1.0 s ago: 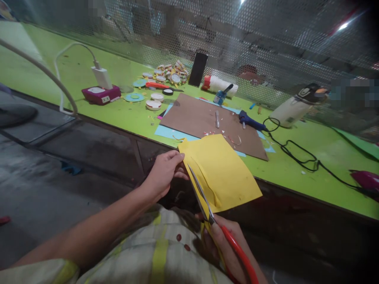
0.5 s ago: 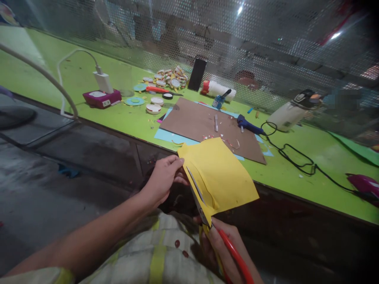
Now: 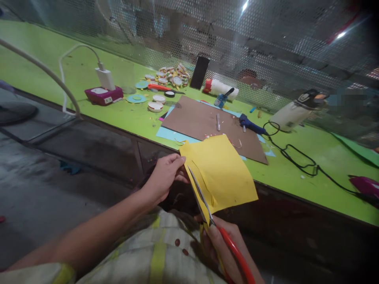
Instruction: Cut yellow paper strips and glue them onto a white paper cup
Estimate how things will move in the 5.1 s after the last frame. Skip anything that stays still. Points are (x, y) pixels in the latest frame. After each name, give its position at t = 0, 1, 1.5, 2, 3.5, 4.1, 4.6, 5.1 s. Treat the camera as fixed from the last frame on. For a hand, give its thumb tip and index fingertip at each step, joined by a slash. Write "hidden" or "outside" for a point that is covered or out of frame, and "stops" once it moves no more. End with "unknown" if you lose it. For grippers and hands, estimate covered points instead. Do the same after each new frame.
red and yellow handled scissors: (211, 221) (215, 220) (224, 201) (234, 176) (240, 133) (238, 134) (236, 129) (232, 132)
yellow paper sheet: (220, 173) (217, 176) (223, 165) (234, 152) (232, 117) stops
left hand: (189, 159)/(186, 166) (189, 164)/(185, 168) (203, 146)/(193, 149) (218, 129)/(208, 136) (224, 98)/(218, 105) (226, 97)/(218, 104) stops
right hand: (207, 224)/(199, 232) (222, 227)/(202, 228) unknown

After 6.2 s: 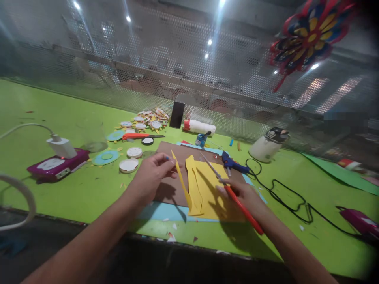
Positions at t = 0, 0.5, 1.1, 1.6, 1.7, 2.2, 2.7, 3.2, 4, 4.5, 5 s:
red and yellow handled scissors: (223, 181) (229, 188) hidden hidden hidden (245, 190) stops
pointed yellow paper strip: (181, 178) (200, 168) (203, 161) (202, 161) (202, 160) (203, 161) (197, 160) (206, 174) (210, 176) (215, 177) (205, 195)
left hand: (180, 160)/(175, 165) (198, 148)/(195, 151) (194, 144)/(194, 146) (192, 145)/(191, 147) (192, 145)/(192, 147) (194, 146)/(193, 147) (186, 140)/(185, 136) (207, 177)/(207, 181) (210, 180)/(205, 188) (213, 182)/(205, 197) (210, 172)/(210, 181)
right hand: (217, 188)/(218, 185) (229, 183)/(224, 174) (211, 160)/(199, 170) (209, 168)/(201, 171) (210, 167)/(203, 172) (210, 171)/(206, 176) (210, 172)/(204, 168) (209, 175)/(202, 164) (212, 175)/(213, 178) (234, 159)/(229, 154) (218, 171)/(212, 159)

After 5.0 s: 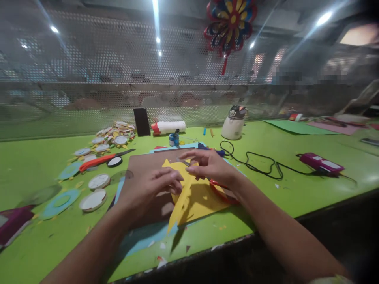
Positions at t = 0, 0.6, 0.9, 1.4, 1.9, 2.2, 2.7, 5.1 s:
pointed yellow paper strip: (181, 200) (177, 201) (181, 206) (179, 213) (181, 213) (164, 183) (154, 168) (163, 211)
left hand: (178, 175)/(182, 183) (182, 183)/(184, 190) (184, 187)/(190, 193) (188, 184)/(181, 187) (189, 185)/(186, 189) (162, 164)/(161, 166) (146, 157)/(144, 155) (157, 216)/(163, 204)
right hand: (187, 170)/(179, 159) (188, 175)/(177, 164) (188, 180)/(188, 179) (183, 176)/(185, 177) (177, 176)/(181, 179) (176, 176)/(179, 177) (175, 175)/(176, 169) (212, 140)/(212, 137)

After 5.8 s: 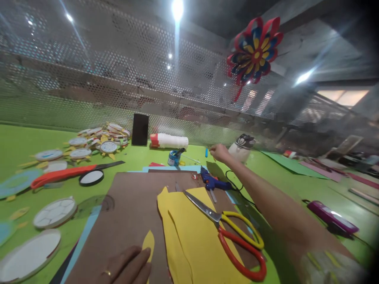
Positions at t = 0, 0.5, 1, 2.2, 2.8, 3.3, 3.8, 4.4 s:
blue and black marker pen: (180, 151) (180, 151) (180, 151) (180, 151) (181, 148) (201, 156) (189, 222) (175, 235)
right hand: (208, 151)/(208, 148) (212, 164)/(212, 163) (224, 183)/(224, 183) (182, 153)/(182, 149) (178, 147)/(179, 145) (209, 144)/(207, 152) (190, 207)/(193, 211) (175, 233)/(175, 233)

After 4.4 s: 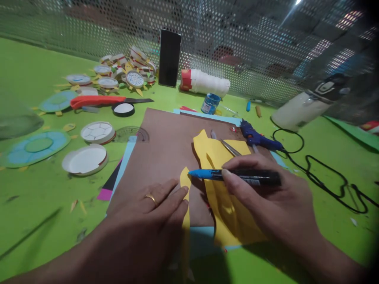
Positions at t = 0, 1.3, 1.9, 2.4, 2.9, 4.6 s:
blue and black marker pen: (235, 176) (226, 176) (223, 173) (229, 175) (228, 181) (216, 181)
left hand: (174, 229)/(191, 203) (173, 234)/(190, 203) (174, 235)/(189, 204) (170, 234)/(190, 203) (176, 238)/(191, 205) (178, 232)/(189, 206)
right hand: (226, 175)/(227, 174) (220, 175)/(222, 173) (215, 169)/(220, 173) (226, 170)/(229, 172) (222, 176)/(225, 172) (214, 177)/(217, 178)

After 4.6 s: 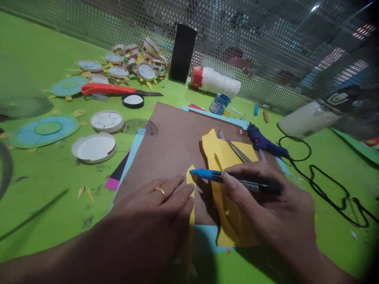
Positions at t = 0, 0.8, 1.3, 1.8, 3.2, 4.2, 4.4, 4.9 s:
blue and black marker pen: (235, 180) (267, 173) (239, 179) (236, 180) (237, 180) (256, 172) (260, 173) (247, 175)
right hand: (225, 176)/(229, 177) (248, 162)/(251, 172) (228, 176)/(232, 176) (223, 179)/(228, 178) (225, 179)/(228, 178) (243, 161)/(245, 171) (251, 161)/(253, 172) (237, 168)/(237, 170)

